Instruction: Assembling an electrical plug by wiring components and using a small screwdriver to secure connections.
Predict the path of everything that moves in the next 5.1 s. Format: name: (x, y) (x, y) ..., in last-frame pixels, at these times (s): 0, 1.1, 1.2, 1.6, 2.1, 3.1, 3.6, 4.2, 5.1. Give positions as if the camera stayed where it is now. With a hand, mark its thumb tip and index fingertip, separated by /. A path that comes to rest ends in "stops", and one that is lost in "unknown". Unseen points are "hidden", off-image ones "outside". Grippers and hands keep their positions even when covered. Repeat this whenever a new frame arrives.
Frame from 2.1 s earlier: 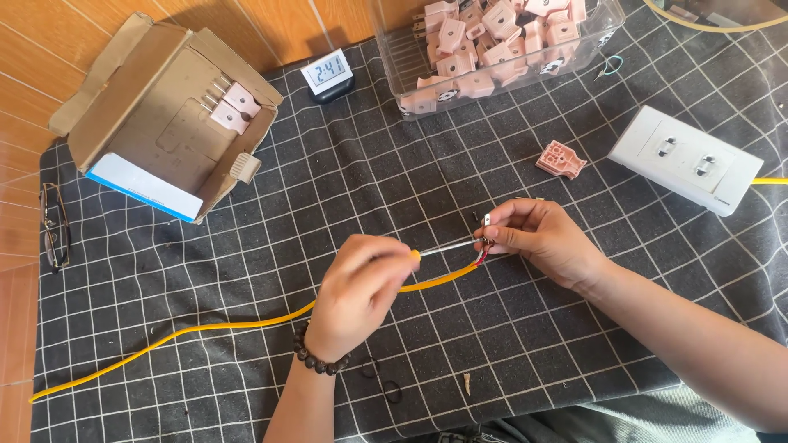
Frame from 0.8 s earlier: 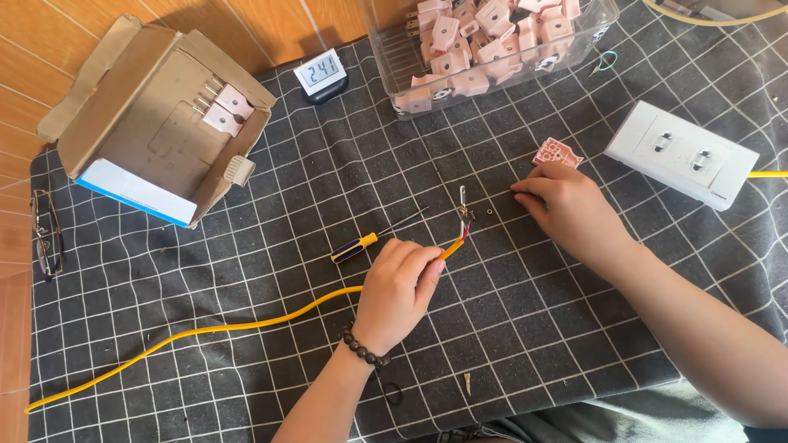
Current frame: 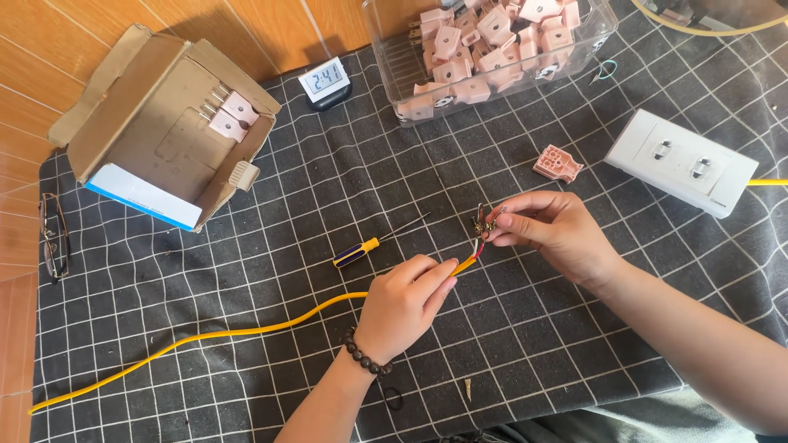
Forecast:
yellow-handled screwdriver: (374, 242) (374, 242) (374, 242) (374, 242) (368, 225) (403, 265) (410, 258) (411, 264) (354, 231)
left hand: (450, 280)/(457, 265) (450, 281)/(456, 268) (448, 279)/(455, 266) (418, 261)/(421, 245) (362, 238)/(367, 220) (397, 263)/(405, 261) (392, 266)/(410, 263) (398, 271)/(409, 258) (351, 241)/(355, 224)
right hand: (498, 217)/(494, 212) (490, 235)/(487, 226) (490, 235)/(485, 228) (487, 237)/(479, 236) (489, 232)/(481, 231) (486, 236)/(479, 235) stops

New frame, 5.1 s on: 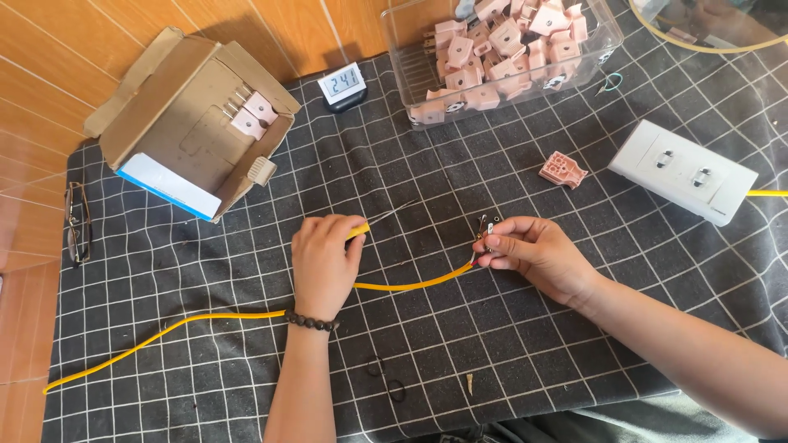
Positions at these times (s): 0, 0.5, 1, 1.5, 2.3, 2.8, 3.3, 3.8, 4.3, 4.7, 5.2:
yellow cable with metal prongs: (276, 314) (276, 315) (274, 326) (273, 335) (280, 350) (284, 356) (285, 359) (278, 347) (269, 358) stops
pink plug base half: (563, 169) (563, 169) (557, 169) (502, 219) (496, 228) (503, 233) (499, 235) (480, 259) (467, 287) stops
left hand: (359, 237)/(364, 221) (436, 276)/(441, 272) (439, 269)/(444, 263) (448, 277)/(467, 250) (443, 283)/(470, 256) (450, 287)/(477, 259) (445, 298)/(482, 264) (454, 278)/(458, 258) (459, 278)/(463, 266) stops
right hand: (488, 238)/(482, 237) (495, 237)/(490, 230) (555, 176)/(564, 157) (503, 223)/(489, 210) (495, 241)/(475, 214) (500, 231)/(478, 221) (498, 233)/(475, 225) (478, 259)/(465, 270) (455, 288)/(452, 301) (461, 278)/(455, 302) (450, 294)/(454, 311)

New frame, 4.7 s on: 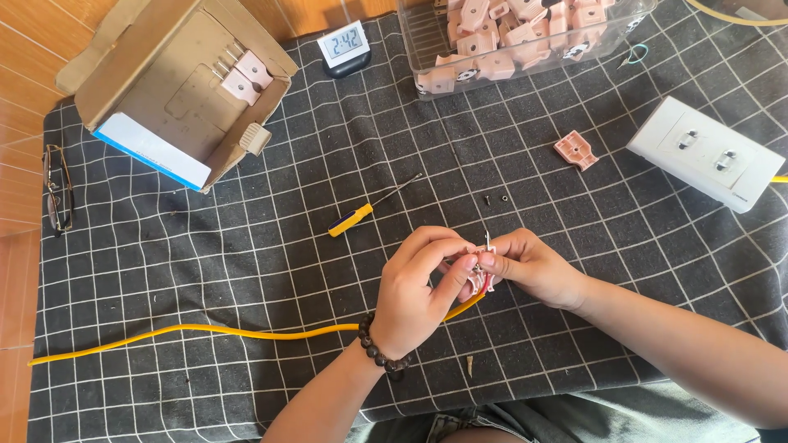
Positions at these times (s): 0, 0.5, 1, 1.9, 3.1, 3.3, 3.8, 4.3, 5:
pink plug base half: (481, 268) (479, 271) (504, 226) hidden (482, 254) (484, 254) (482, 253) (489, 238) (490, 240)
pink plug cover half: (575, 150) (575, 150) (575, 150) hidden hidden (539, 199) (491, 212) (443, 225) (494, 232)
left hand: (473, 258)/(475, 250) (472, 256)/(479, 249) (458, 262)/(485, 250) (597, 136)/(590, 127) (545, 193)/(550, 181) (533, 212)/(536, 187) (465, 192)/(485, 170) (437, 241)/(446, 202) (493, 252)/(500, 232)
right hand: (472, 256)/(463, 281) (461, 272)/(464, 291) (504, 216)/(489, 238) (492, 228)/(486, 235) (473, 247)/(462, 265) (473, 248)/(463, 268) (470, 248)/(461, 264) (480, 229)/(470, 250) (488, 232)/(477, 248)

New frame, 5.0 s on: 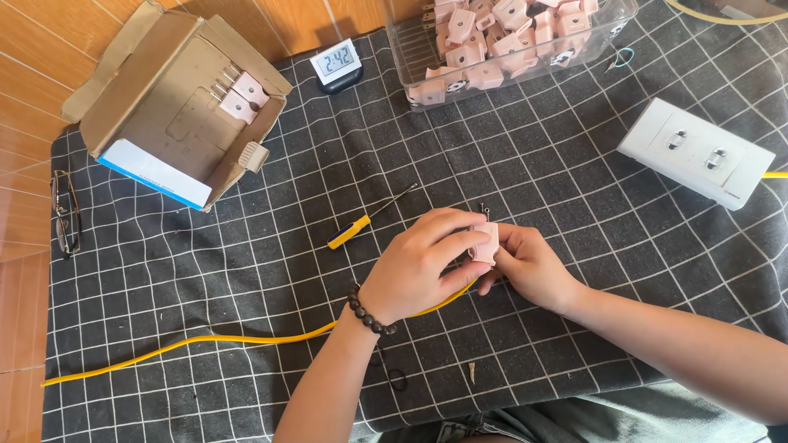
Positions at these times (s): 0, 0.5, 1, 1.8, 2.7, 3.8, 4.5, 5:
yellow cable with metal prongs: (278, 340) (280, 333) (280, 334) (286, 339) (279, 322) (273, 318) (265, 319) (268, 323)
pink plug base half: (484, 247) (486, 238) (486, 240) (469, 320) (484, 237) (476, 237) (447, 218) (458, 223)
pink plug cover half: (485, 241) (484, 234) (486, 236) (469, 314) (484, 237) (476, 237) (447, 218) (458, 224)
small black screw: (481, 207) (481, 207) (481, 207) hidden (447, 219) hidden hidden hidden
left hand: (484, 261)/(489, 241) (476, 259)/(485, 239) (484, 261)/(494, 222) (467, 235)/(478, 229) (444, 223)/(450, 216) (480, 248)/(472, 218) (453, 219)/(445, 200) (465, 229)/(455, 206)
right hand: (481, 240)/(472, 256) (487, 245)/(464, 242) (472, 243)/(465, 250) (463, 329)/(448, 312) (467, 251)/(458, 245) (474, 265)/(479, 194) (479, 230)/(476, 223) (478, 234)/(481, 231)

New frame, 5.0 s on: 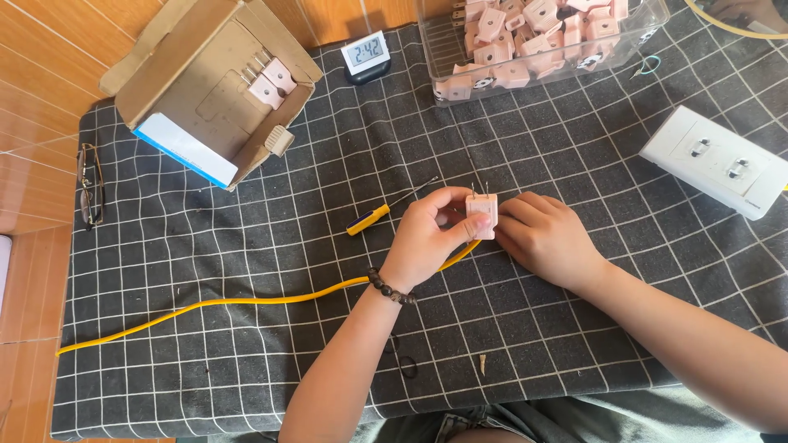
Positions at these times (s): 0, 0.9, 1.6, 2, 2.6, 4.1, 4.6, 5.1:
yellow-handled screwdriver: (385, 209) (385, 209) (397, 192) (464, 204) (481, 214) (471, 221) (470, 220) (466, 216)
yellow cable with metal prongs: (289, 299) (294, 296) (298, 285) (300, 286) (302, 281) (298, 288) (296, 287) (293, 282)
pink plug base half: (481, 214) (497, 218) (551, 173) (545, 175) (538, 181) (530, 183) stops
pink plug cover half: (481, 215) (497, 219) (550, 174) (544, 176) (534, 183) (529, 184) (521, 192) (522, 188)
small black screw: hidden hidden (549, 180) (544, 182) (532, 189) (529, 189) (518, 197) (519, 193)
left hand: (488, 220)/(478, 198) (503, 230)/(492, 203) (392, 199)/(398, 184) (462, 221)/(458, 203) (481, 225)/(475, 226) (465, 223)/(455, 228) (468, 224)/(461, 237) (478, 229)/(473, 214)
right hand: (497, 229)/(500, 226) (502, 237)/(492, 226) (538, 192)/(541, 184) (534, 195)/(537, 185) (523, 203)/(536, 193) (519, 201)/(523, 194) (513, 212)/(523, 199) (513, 207)/(527, 197)

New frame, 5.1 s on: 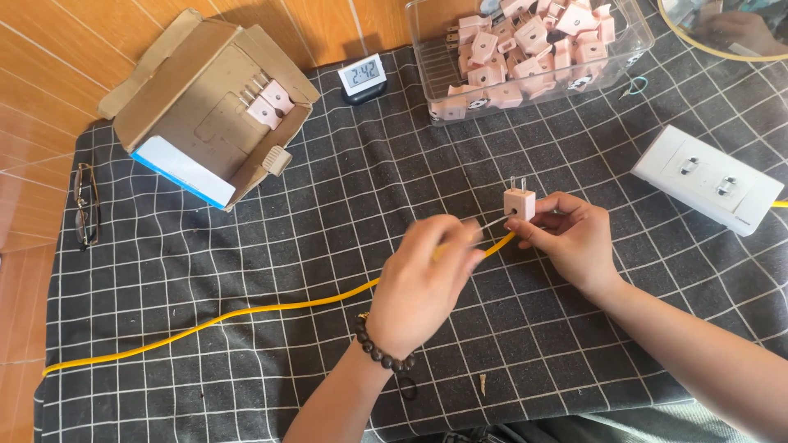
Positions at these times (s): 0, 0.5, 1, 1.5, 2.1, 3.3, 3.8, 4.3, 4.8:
left hand: (474, 251)/(469, 236) (466, 245)/(451, 222) (475, 250)/(471, 238) (461, 242)/(452, 226) (461, 244)/(465, 234) (469, 244)/(462, 231) (458, 240)/(450, 229) (458, 236)/(455, 229) (459, 243)/(472, 237)

